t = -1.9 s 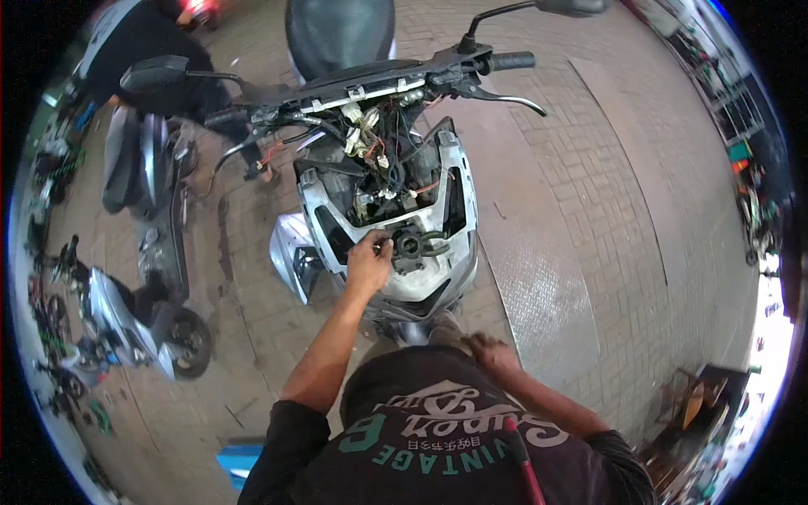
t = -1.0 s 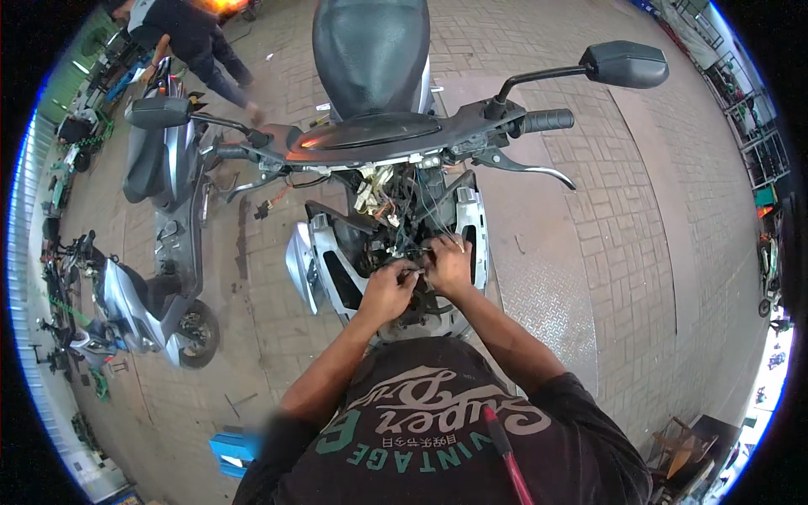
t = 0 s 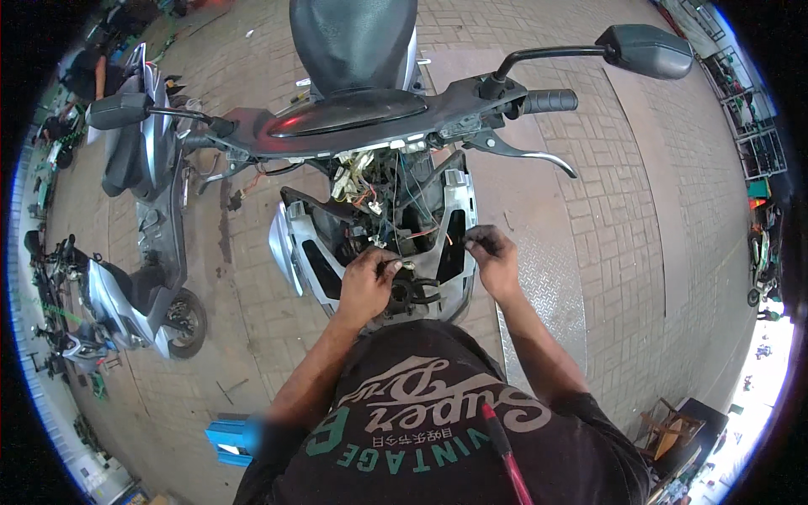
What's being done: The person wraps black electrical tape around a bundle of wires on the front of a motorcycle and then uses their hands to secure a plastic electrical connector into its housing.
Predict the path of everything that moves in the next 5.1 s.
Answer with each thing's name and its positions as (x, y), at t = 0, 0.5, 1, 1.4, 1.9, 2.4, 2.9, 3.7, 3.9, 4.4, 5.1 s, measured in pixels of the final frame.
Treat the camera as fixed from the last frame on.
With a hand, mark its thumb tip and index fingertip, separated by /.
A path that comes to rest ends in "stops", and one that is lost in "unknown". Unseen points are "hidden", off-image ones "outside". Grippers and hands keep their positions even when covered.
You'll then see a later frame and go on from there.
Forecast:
wire bundle with white plastic connector: (383, 241) (383, 241) (383, 241) (385, 232) (390, 215) (384, 193) (384, 205) (389, 204) (388, 207) (387, 223) (386, 244)
black electrical tape: (472, 240) (437, 222) (410, 226) (404, 234) hidden hidden hidden hidden hidden hidden (437, 182)
left hand: (397, 264)/(391, 261) (391, 265)/(385, 261) (390, 267)/(384, 257) (385, 253)/(377, 245) (375, 243)/(364, 227) (369, 220)/(359, 210) (370, 219)/(376, 220) (379, 237)/(367, 223) (376, 234)/(368, 225) (369, 234)/(371, 227) (389, 253)/(375, 240)
right hand: (466, 244)/(466, 235) (423, 227)/(425, 220) (397, 232)/(398, 224) (392, 224)/(393, 219) (417, 221)/(401, 186) (393, 212)/(385, 199) (385, 221)/(371, 205) (396, 222)/(386, 214) (393, 223)/(385, 212) (385, 224)/(366, 201) (438, 193)/(435, 180)

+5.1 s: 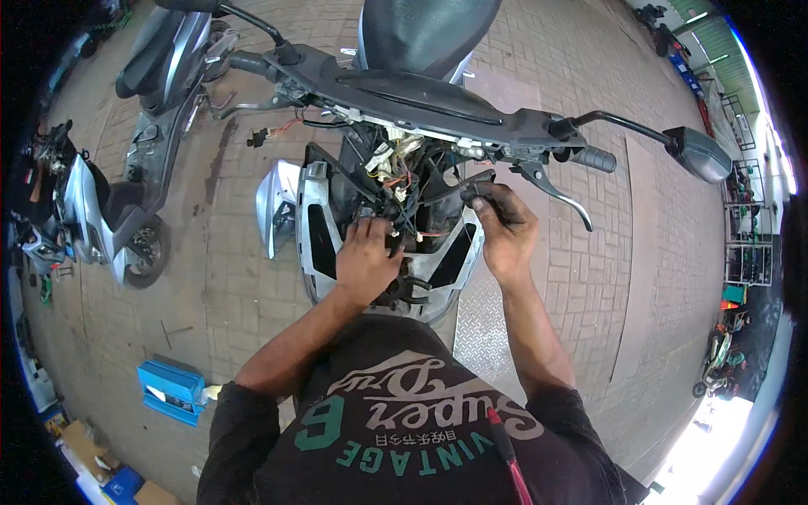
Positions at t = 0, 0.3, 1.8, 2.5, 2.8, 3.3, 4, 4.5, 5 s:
wire bundle with white plastic connector: (394, 234) (390, 228) (417, 185) (431, 202) (437, 201) (417, 197) (425, 219) stops
black electrical tape: (476, 192) (480, 194) (444, 183) (458, 185) (475, 179) (437, 190) (448, 207) (447, 207) (445, 213)
left hand: (398, 243)/(389, 226) (417, 273)/(413, 251) (411, 211)/(408, 168) (416, 206)/(413, 192) (410, 210)/(411, 195) (399, 214)/(409, 196) (416, 216)/(421, 203) (420, 218)/(423, 205) (425, 213)/(420, 197)
right hand: (474, 202)/(475, 189) (476, 202)/(478, 192) (432, 196)/(435, 181) (446, 189)/(450, 183) (462, 180)/(467, 173) (435, 206)/(432, 194) (444, 218)/(449, 206) (450, 221)/(447, 205) (443, 221)/(449, 210)

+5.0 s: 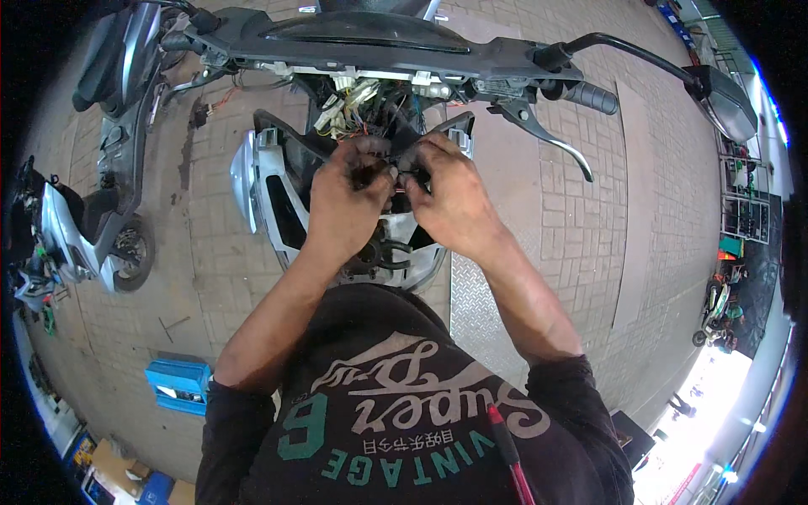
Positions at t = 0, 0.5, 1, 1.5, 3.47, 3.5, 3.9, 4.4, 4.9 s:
wire bundle with white plastic connector: (394, 173) (399, 169) (401, 170) (399, 176) (404, 221) (403, 221) (403, 223) (414, 223) (423, 213)
black electrical tape: (413, 168) (414, 165) (414, 157) (412, 164) (420, 213) (419, 213) (422, 212) (435, 211) (440, 195)
left hand: (389, 170)/(382, 152) (388, 174)/(384, 158) (391, 172)/(387, 157) (382, 174)/(382, 162) (395, 219)/(395, 202) (395, 219)/(396, 204) (402, 218)/(401, 209) (422, 214)/(424, 206) (428, 199)/(428, 199)
right hand: (412, 178)/(418, 164) (408, 170)/(413, 158) (419, 169)/(410, 160) (412, 170)/(410, 153) (416, 223)/(422, 207) (417, 224)/(422, 208) (420, 224)/(430, 202) (437, 226)/(441, 202) (444, 212)/(454, 186)

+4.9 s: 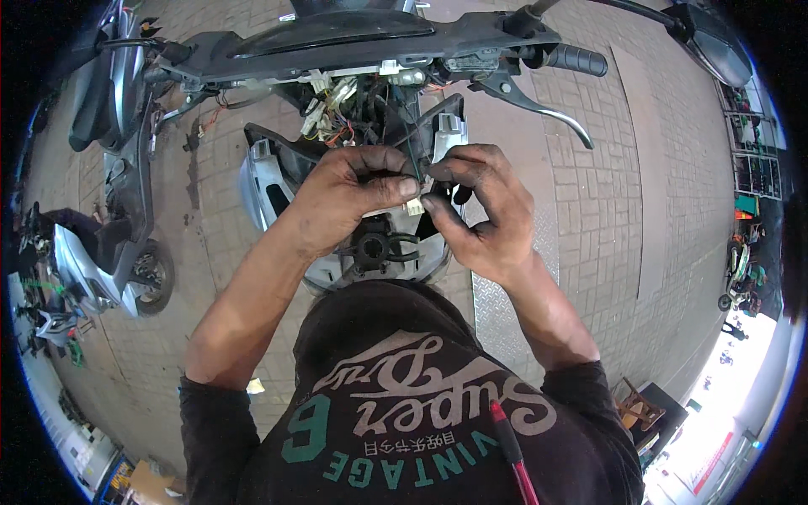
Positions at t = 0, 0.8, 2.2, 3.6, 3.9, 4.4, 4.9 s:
wire bundle with white plastic connector: (414, 202) (428, 196) (436, 189) (402, 190) (408, 197) (406, 201) (402, 196)
black electrical tape: (429, 182) (435, 182) (446, 173) (410, 184) (415, 193) (419, 194) (425, 194)
left hand: (415, 187)/(418, 187) (427, 183)/(425, 178) (425, 189)/(419, 171) (390, 200)/(394, 163) (399, 208)/(397, 181) (406, 187)/(406, 187) (413, 172)/(416, 174)
right hand: (437, 198)/(441, 171) (449, 195)/(445, 173) (450, 178)/(440, 181) (404, 184)/(405, 196) (413, 192)/(416, 204) (418, 196)/(416, 205) (436, 206)/(438, 187)

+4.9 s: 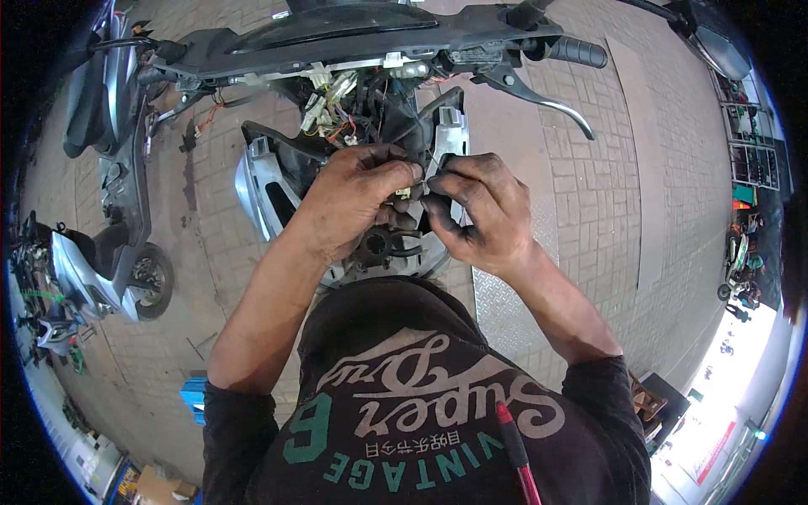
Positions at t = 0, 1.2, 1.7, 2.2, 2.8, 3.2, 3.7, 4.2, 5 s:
wire bundle with white plastic connector: (407, 191) (419, 197) (453, 168) (445, 157) (442, 165) (446, 164) (441, 168) (418, 184) (410, 184)
black electrical tape: (429, 188) (435, 179) hidden hidden hidden hidden hidden (439, 173) (437, 169)
left hand: (417, 166)/(420, 168) (423, 170)/(430, 164) (443, 173)/(443, 156) (442, 175)/(442, 147) (440, 175)/(439, 160) (443, 171)/(444, 165) (431, 169)/(428, 159) (416, 170)/(415, 171) (413, 166)/(408, 173)
right hand: (440, 201)/(443, 181) (442, 189)/(442, 175) (466, 175)/(468, 162) (458, 170)/(457, 161) (459, 171)/(458, 165) (462, 178)/(463, 168) (455, 175)/(457, 165) (443, 192)/(449, 166) (440, 188)/(442, 156)

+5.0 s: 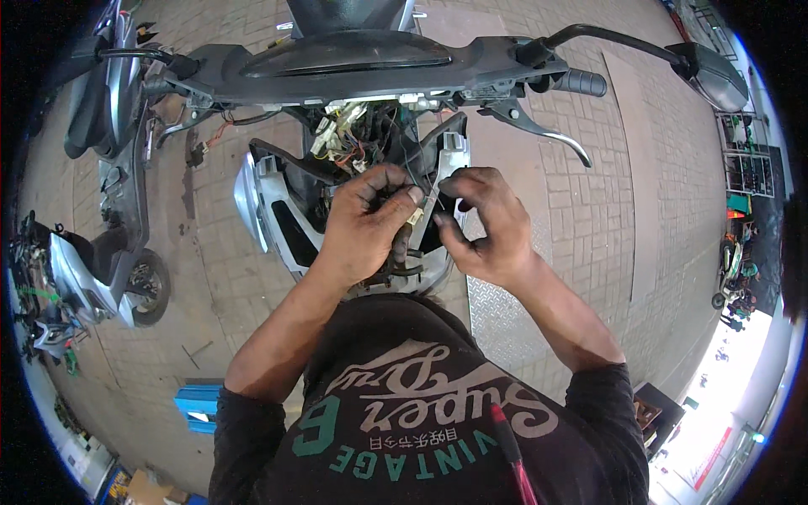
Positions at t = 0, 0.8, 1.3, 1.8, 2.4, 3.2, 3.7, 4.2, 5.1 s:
wire bundle with white plastic connector: (417, 212) (417, 216) (413, 215) (428, 213) (406, 215) (371, 215) (356, 206) (369, 198) (380, 200)
black electrical tape: (443, 198) (435, 199) (440, 200) (438, 198) (425, 202) (383, 201) (376, 184) (377, 183) (386, 188)
left hand: (420, 195)/(415, 201) (419, 197)/(416, 202) (415, 198)/(415, 201) (420, 202)/(412, 196) (408, 193)/(415, 199) (373, 231)/(368, 211) (365, 214)/(354, 186) (361, 211)/(357, 193) (370, 209)/(364, 192)
right hand: (445, 215)/(448, 187) (439, 211)/(441, 192) (441, 210)/(449, 192) (443, 208)/(437, 211) (437, 217)/(435, 197) (402, 209)/(388, 194) (393, 193)/(381, 169) (388, 194)/(382, 171) (403, 201)/(389, 168)

